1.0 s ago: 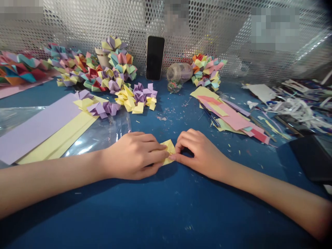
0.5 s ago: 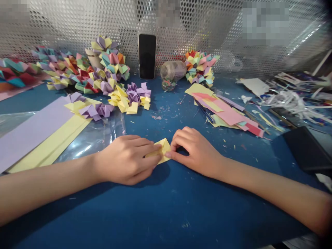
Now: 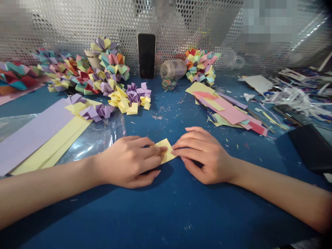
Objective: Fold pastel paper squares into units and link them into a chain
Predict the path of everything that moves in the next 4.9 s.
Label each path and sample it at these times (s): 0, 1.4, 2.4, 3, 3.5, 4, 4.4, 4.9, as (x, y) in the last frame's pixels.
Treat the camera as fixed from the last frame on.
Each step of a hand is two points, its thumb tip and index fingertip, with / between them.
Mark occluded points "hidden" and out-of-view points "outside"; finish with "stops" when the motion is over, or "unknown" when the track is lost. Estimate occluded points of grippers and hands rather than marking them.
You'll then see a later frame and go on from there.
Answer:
yellow folded paper unit: (165, 151) (165, 151) (161, 152) (176, 155) stops
left hand: (157, 171)/(165, 159) (148, 165)/(168, 161) (148, 155)/(169, 153) (150, 164)/(170, 161) (151, 163)/(167, 159) (151, 167)/(171, 164) stops
right hand: (186, 157)/(175, 157) (185, 186)/(171, 175) (179, 170)/(170, 163) (192, 155)/(181, 152) (194, 162)/(183, 158) (194, 160)/(186, 158) (196, 171)/(186, 167) (193, 161)/(182, 163)

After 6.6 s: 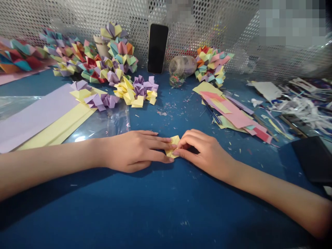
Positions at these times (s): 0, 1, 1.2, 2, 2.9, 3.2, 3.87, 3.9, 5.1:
yellow folded paper unit: (173, 147) (176, 147) (177, 147) (177, 148) (160, 129) (159, 133) (158, 123) (158, 123) (156, 126)
left hand: (151, 161)/(172, 163) (152, 162)/(174, 163) (151, 163)/(173, 163) (153, 163)/(180, 156) (161, 128)/(166, 121) (162, 130)/(166, 123) (157, 123)/(162, 115) (157, 123)/(161, 115) (154, 124)/(160, 120)
right hand: (175, 152)/(181, 153) (186, 150)/(193, 146) (208, 162)/(205, 171) (201, 156)/(196, 163) (174, 121)/(176, 122) (174, 125)/(171, 126) (166, 133)/(167, 132) (166, 132)/(167, 131) (165, 137)/(163, 137)

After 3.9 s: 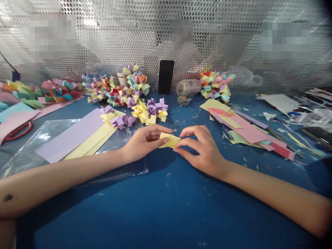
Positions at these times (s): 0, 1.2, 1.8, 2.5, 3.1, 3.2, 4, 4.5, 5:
yellow folded paper unit: (170, 140) (168, 143) (177, 138) (173, 128) (173, 129) (173, 129) stops
left hand: (169, 140)/(172, 133) (166, 141)/(171, 137) (174, 138)/(178, 138) (172, 129)/(174, 127) (172, 132)/(174, 127) stops
right hand: (177, 149)/(178, 148) (177, 153)/(175, 152) (183, 147)/(181, 145) (187, 144)/(177, 137) (186, 145)/(176, 139) (186, 145)/(175, 138) (181, 143)/(176, 137) (180, 141)/(176, 138) (178, 140)/(176, 141)

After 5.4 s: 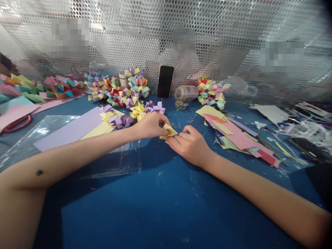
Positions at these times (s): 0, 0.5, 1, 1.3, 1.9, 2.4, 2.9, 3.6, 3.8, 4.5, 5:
left hand: (166, 133)/(169, 131) (168, 127)/(170, 123) (170, 139)/(172, 134) (170, 137)/(172, 133) (175, 133)/(176, 130) (176, 135)/(174, 132) (175, 136)/(175, 130) (177, 135)/(175, 130) (178, 135)/(174, 130) (174, 131)/(176, 124) (178, 138)/(173, 137)
right hand: (171, 139)/(174, 142) (173, 142)/(174, 134) (172, 146)/(174, 144) (172, 147)/(172, 146) (185, 130)/(179, 126) (179, 135)/(178, 133) (181, 133)/(180, 134) (180, 134)/(175, 130) (179, 135)/(175, 132) (181, 132)/(179, 131) (181, 134)/(175, 127)

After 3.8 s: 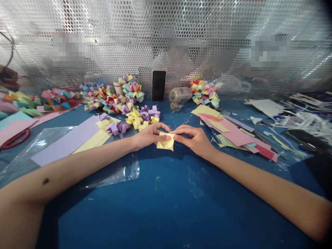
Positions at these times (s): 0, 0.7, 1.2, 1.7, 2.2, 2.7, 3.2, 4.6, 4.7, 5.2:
yellow folded paper unit: (166, 141) (165, 135) (166, 141) (166, 143) (178, 125) (175, 128) (172, 129) (171, 125) stops
left hand: (172, 138)/(169, 133) (168, 133)/(170, 127) (172, 141)/(168, 140) (174, 141)/(171, 143) (168, 135)/(166, 116) (171, 137)/(168, 130) (170, 133)/(167, 128) stops
right hand: (173, 137)/(170, 134) (175, 134)/(174, 133) (175, 136)/(169, 130) (173, 138)/(171, 138) (187, 120)/(184, 122) (182, 123)/(180, 123) (179, 124)/(177, 127) (177, 131)/(174, 125) stops

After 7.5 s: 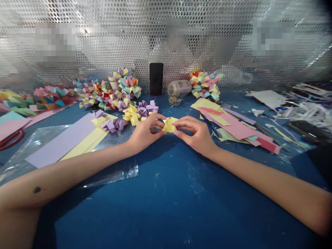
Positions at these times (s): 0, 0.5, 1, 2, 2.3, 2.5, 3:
yellow folded paper unit: (169, 125) (169, 127) (169, 129) (169, 130) (169, 130) (169, 132) (169, 133)
left hand: (166, 133)/(166, 121) (167, 135)/(167, 122) (168, 136)/(169, 123) (169, 139)/(167, 129) stops

